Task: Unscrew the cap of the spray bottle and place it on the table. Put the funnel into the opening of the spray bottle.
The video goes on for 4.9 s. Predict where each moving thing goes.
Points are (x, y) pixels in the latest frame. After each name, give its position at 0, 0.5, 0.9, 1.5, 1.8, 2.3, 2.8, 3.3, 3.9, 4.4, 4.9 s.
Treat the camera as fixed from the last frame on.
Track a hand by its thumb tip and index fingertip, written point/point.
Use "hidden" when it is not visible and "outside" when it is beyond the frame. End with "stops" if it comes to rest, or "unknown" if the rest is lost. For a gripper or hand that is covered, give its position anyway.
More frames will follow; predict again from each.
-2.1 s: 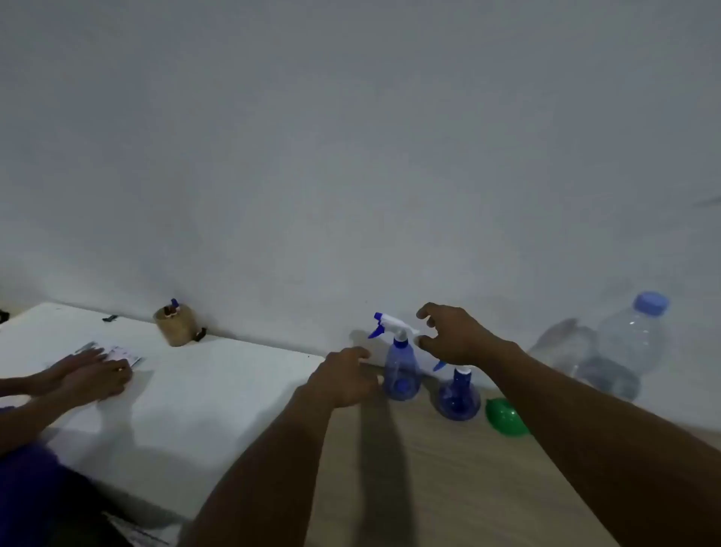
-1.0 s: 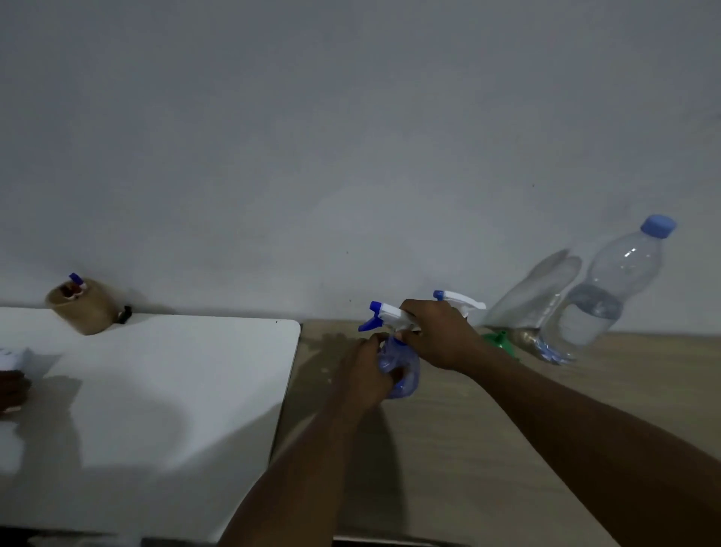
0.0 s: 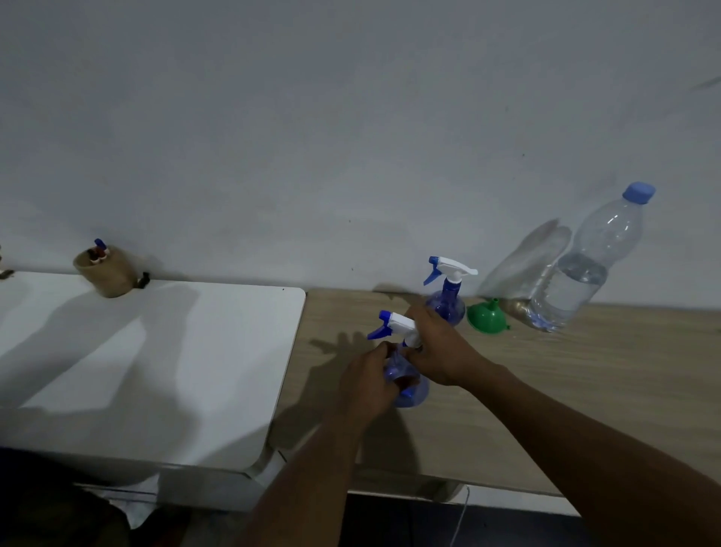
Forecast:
white and blue spray nozzle with tube: (399, 325) (403, 323) (399, 322) (404, 326) (425, 285) (488, 329) (463, 422) stops
green plastic funnel: (488, 317) (488, 317) (488, 317) (488, 317) (488, 317) (488, 317) (488, 317) (481, 315) (493, 343) (425, 309) (419, 324)
right hand: (404, 350)/(406, 328) (399, 351)/(410, 322) (401, 352)/(400, 320) (408, 349)/(407, 324) (430, 315)/(430, 293) (495, 342)/(485, 329) (467, 433)/(462, 399) (478, 325)/(479, 299) (489, 349)/(497, 316) (422, 325)/(445, 293) (412, 355)/(439, 315)

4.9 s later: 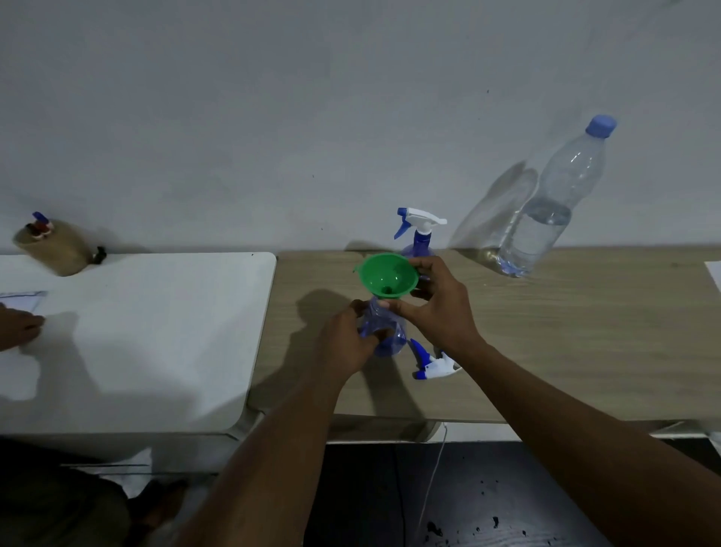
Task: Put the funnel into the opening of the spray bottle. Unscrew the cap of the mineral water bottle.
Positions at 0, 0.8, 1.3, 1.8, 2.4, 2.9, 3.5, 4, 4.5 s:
large clear water bottle: (552, 203) (552, 203) (556, 203) (556, 204) (578, 248) (551, 295) (543, 299) stops
small light blue bottle cap: (600, 126) (600, 126) (605, 125) (604, 128) (641, 157) (604, 221) (630, 220) (630, 224) (642, 206)
left hand: (387, 334)/(373, 306) (402, 333)/(359, 303) (405, 335)/(350, 310) (513, 345)/(479, 333) (613, 284)/(554, 247) (573, 339)/(523, 291) (571, 346)/(526, 296) (569, 345)/(528, 297) (578, 336)/(527, 306)
right hand: (381, 305)/(408, 265) (478, 267)/(511, 248) (545, 191)/(594, 180) (549, 181)/(587, 164) (589, 223)/(626, 194) (547, 286)/(600, 249) (582, 218)/(647, 218) (590, 232)/(628, 223) (628, 223)/(609, 201)

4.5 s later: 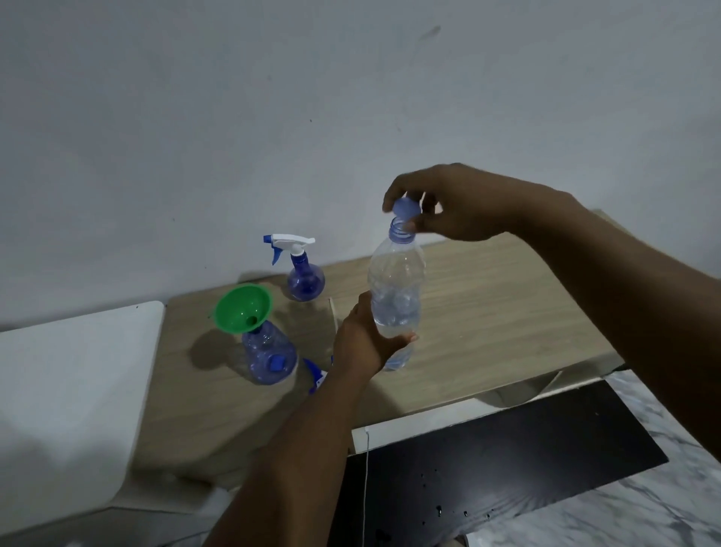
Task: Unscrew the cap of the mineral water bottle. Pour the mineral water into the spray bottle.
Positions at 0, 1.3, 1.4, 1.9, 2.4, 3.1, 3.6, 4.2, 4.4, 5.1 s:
large clear water bottle: (397, 297) (397, 293) (396, 294) (368, 294) (342, 308) (358, 310) (357, 305) stops
small light blue bottle cap: (407, 209) (433, 347) stops
left hand: (421, 324)/(388, 305) (416, 345)/(376, 305) (400, 357)/(363, 320) (272, 364)/(253, 377) (279, 348)/(260, 337) (278, 348)/(259, 332) (276, 346)/(259, 334) (278, 347)/(257, 326) (276, 346)/(256, 328) (276, 346)/(259, 332)
right hand: (404, 224)/(390, 207) (404, 330)/(390, 281) (385, 328)/(382, 282) (345, 305)/(364, 278) (323, 331)/(333, 285) (340, 333)/(343, 287) (342, 331)/(343, 285) (342, 326)/(341, 280) stops

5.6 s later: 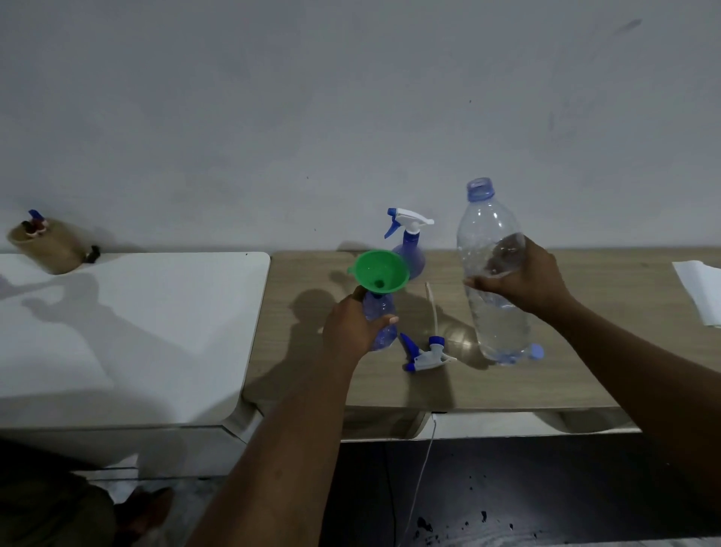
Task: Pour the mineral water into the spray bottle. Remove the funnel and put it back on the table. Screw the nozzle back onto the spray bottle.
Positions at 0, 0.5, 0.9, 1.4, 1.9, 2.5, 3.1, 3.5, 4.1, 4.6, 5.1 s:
white and blue spray nozzle with tube: (428, 359) (428, 359) (428, 359) (428, 359) (428, 359) (428, 359) (428, 359) (428, 359) (420, 354) (431, 321) (420, 219)
green plastic funnel: (381, 272) (381, 272) (381, 272) (377, 269) (383, 263) (410, 295) (469, 367) (465, 363) (460, 372) stops
right hand: (467, 285)/(493, 256) (465, 269)/(506, 249) (472, 277)/(520, 258) (357, 289)/(363, 235) (368, 285)/(377, 246) (404, 284)/(423, 280) (454, 381)/(484, 367) (447, 370)/(472, 341) (420, 360)/(419, 341) (422, 327)/(420, 313) (416, 195)/(408, 219)

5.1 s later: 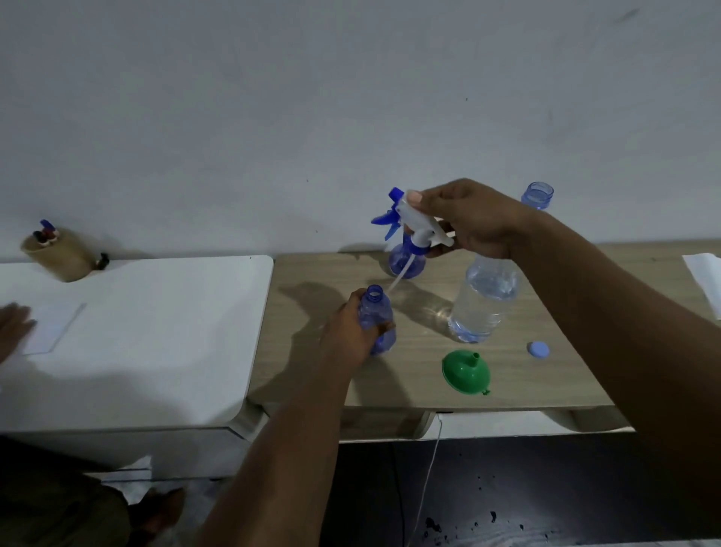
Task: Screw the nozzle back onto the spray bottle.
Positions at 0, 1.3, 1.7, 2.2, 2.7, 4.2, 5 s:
tapered translucent blue spray bottle: (377, 319) (375, 323) (374, 326) (375, 324) (378, 327) (386, 342) (422, 450)
white and blue spray nozzle with tube: (415, 220) (358, 268) (360, 279) (364, 269) (365, 272) (380, 277) (408, 349)
left hand: (383, 319)/(378, 308) (391, 318)/(374, 305) (384, 321)/(373, 316) (380, 328)/(371, 316) (378, 329)/(366, 311) (398, 346)/(382, 317) (425, 428)/(413, 425)
right hand: (410, 196)/(403, 220) (363, 258)/(358, 278) (362, 293)/(363, 280) (364, 294)/(365, 267) (364, 299)/(371, 272) (371, 304)/(391, 290) (394, 342)/(390, 361)

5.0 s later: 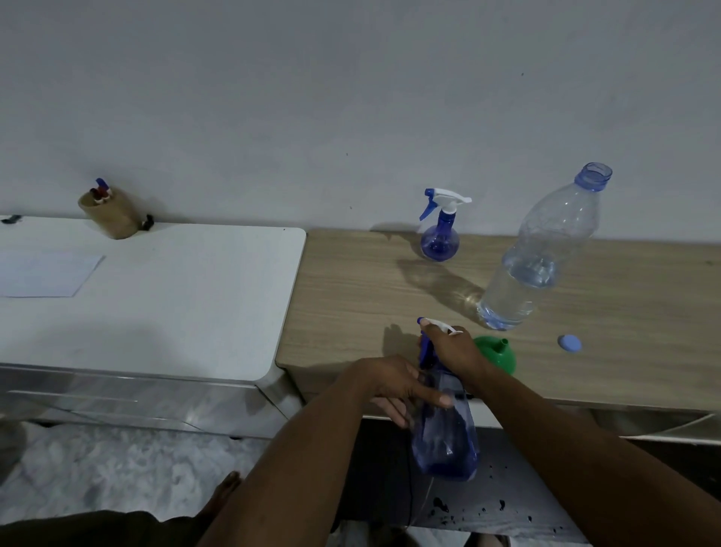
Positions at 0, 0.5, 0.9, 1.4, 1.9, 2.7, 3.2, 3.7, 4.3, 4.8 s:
tapered translucent blue spray bottle: (443, 426) (430, 423) (443, 417) (397, 297) (373, 219) (379, 224) (377, 232) stops
white and blue spray nozzle with tube: (436, 328) (420, 324) (439, 319) (395, 220) (369, 171) (373, 182) stops
round dark blue spray bottle: (443, 230) (443, 230) (443, 230) (443, 230) (443, 230) (443, 230) (436, 252) (410, 308) (401, 318) (403, 315)
left hand: (448, 405)/(435, 402) (433, 401)/(423, 397) (446, 395)/(437, 392) (412, 297)/(395, 274) (378, 224)/(360, 211) (384, 238)/(375, 230) (413, 285)/(401, 261) (421, 336)/(411, 305) (402, 325)/(399, 308) (392, 332)/(397, 313)
right hand: (422, 320)/(417, 338) (406, 318)/(402, 338) (424, 312)/(420, 329) (398, 230)/(410, 236) (376, 175)/(377, 174) (407, 168)/(422, 162) (443, 237)/(438, 224) (410, 290)/(407, 280) (399, 304)/(402, 283) (395, 312)/(399, 279)

